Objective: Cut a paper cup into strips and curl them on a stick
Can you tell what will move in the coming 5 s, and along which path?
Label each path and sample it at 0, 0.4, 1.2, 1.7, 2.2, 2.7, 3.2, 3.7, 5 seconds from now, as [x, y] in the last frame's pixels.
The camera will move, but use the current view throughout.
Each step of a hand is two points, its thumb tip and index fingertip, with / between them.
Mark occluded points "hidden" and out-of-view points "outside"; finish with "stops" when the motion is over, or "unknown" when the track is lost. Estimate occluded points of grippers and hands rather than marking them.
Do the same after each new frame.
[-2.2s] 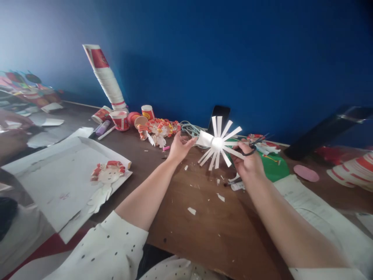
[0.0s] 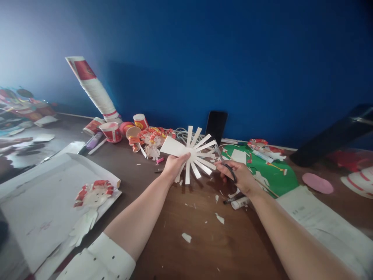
left hand: [191, 153]/[190, 157] [190, 154]/[189, 157] [191, 156]/[189, 159] [190, 156]/[189, 159] [190, 157]/[188, 160] [191, 157]/[190, 158] [191, 157]/[190, 158] [191, 157]/[190, 159] [191, 161]/[191, 160]
right hand: [216, 166]/[215, 165] [219, 165]/[216, 165] [219, 165]/[216, 168] [218, 166]/[218, 169] [216, 168]/[218, 170] [218, 166]/[218, 170] [219, 165]/[219, 169] [219, 165]/[224, 173] [220, 168]/[221, 172]

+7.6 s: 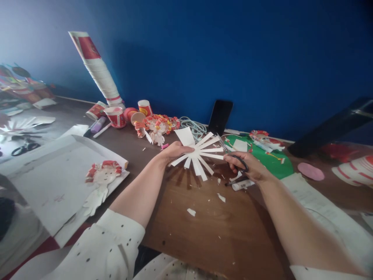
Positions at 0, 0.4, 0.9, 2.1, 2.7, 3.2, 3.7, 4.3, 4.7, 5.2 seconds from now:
right hand: [225, 158]/[223, 159] [224, 159]/[224, 160] [224, 156]/[231, 164] [221, 157]/[225, 162] [222, 158]/[224, 161] [222, 156]/[227, 162] [222, 154]/[226, 160] [227, 157]/[227, 162] stops

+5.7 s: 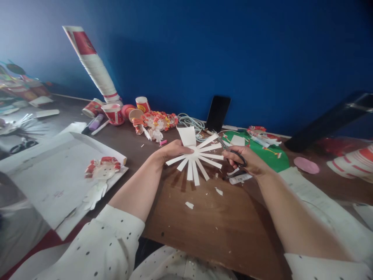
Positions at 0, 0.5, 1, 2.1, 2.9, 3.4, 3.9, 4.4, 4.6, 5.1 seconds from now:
white paper cup cut into strips: [194, 152] [195, 151] [194, 151] [196, 139] [191, 131] [193, 130] [207, 135] [215, 142] [206, 146] [197, 138]
black-handled scissors: [230, 151] [229, 151] [230, 150] [232, 148] [229, 155] [231, 157] [233, 158] [237, 161] stops
left hand: [193, 152]/[193, 152] [194, 152]/[194, 151] [193, 152]/[193, 152] [193, 143]/[193, 139] [191, 135]/[189, 132] [195, 135]/[191, 130] [214, 150]/[212, 139] [205, 147]/[210, 140] [203, 144]/[200, 140] [194, 139]/[190, 138]
right hand: [222, 154]/[225, 158] [222, 152]/[229, 159] [222, 150]/[230, 158] [228, 158]/[232, 151] [235, 166]/[234, 156] [210, 147]/[205, 152] [219, 143]/[218, 137] [230, 145]/[227, 141] [228, 146]/[226, 141] [256, 162]/[253, 160]

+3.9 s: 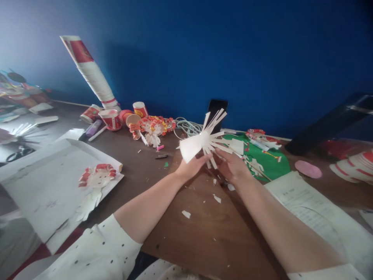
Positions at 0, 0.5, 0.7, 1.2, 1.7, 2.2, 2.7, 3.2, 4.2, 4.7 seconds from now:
white paper cup cut into strips: [204, 140] [212, 147] [203, 152] [194, 143] [188, 140] [192, 142] [197, 149] [201, 150] [200, 152] [203, 155]
thin wooden stick: [258, 170] [259, 169] [259, 169] [259, 169] [252, 143] [226, 137] [202, 154] [201, 152] [201, 154] [210, 151]
left hand: [212, 155]/[209, 144] [201, 153]/[207, 145] [201, 149]/[198, 145] [191, 144]/[187, 143] [187, 143]/[182, 140] [189, 143]/[185, 142] unknown
right hand: [216, 148]/[216, 141] [227, 150]/[224, 145] [226, 151]/[224, 147] [256, 167]/[253, 165] [250, 145]/[252, 149] [228, 142]/[225, 145] [204, 161]/[200, 154] [210, 161]/[206, 153] [208, 161]/[205, 154] [219, 156]/[215, 152]

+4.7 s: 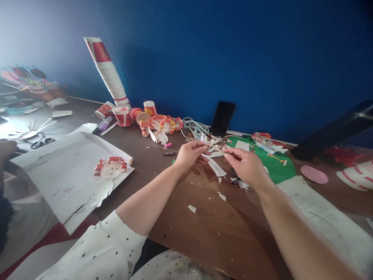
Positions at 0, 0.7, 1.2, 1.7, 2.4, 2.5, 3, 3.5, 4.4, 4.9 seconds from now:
thin wooden stick: [217, 150] [216, 152] [213, 152] [213, 154] [213, 158] [213, 159] [212, 158] stops
left hand: [208, 146]/[206, 146] [213, 149]/[210, 153] [213, 152]/[210, 154] [212, 156]/[214, 151] [210, 160]/[210, 161] [210, 160]/[209, 161] [210, 156]/[211, 155] [212, 158]/[212, 161] [210, 157]/[211, 158] [210, 154]/[210, 157]
right hand: [226, 155]/[222, 152] [221, 156]/[215, 152] [214, 151]/[217, 158] [213, 152]/[219, 162] [216, 160]/[219, 163] [215, 160]/[216, 163] [215, 158]/[213, 158] [215, 158]/[214, 158] [214, 159]/[214, 161] [212, 159]/[210, 158]

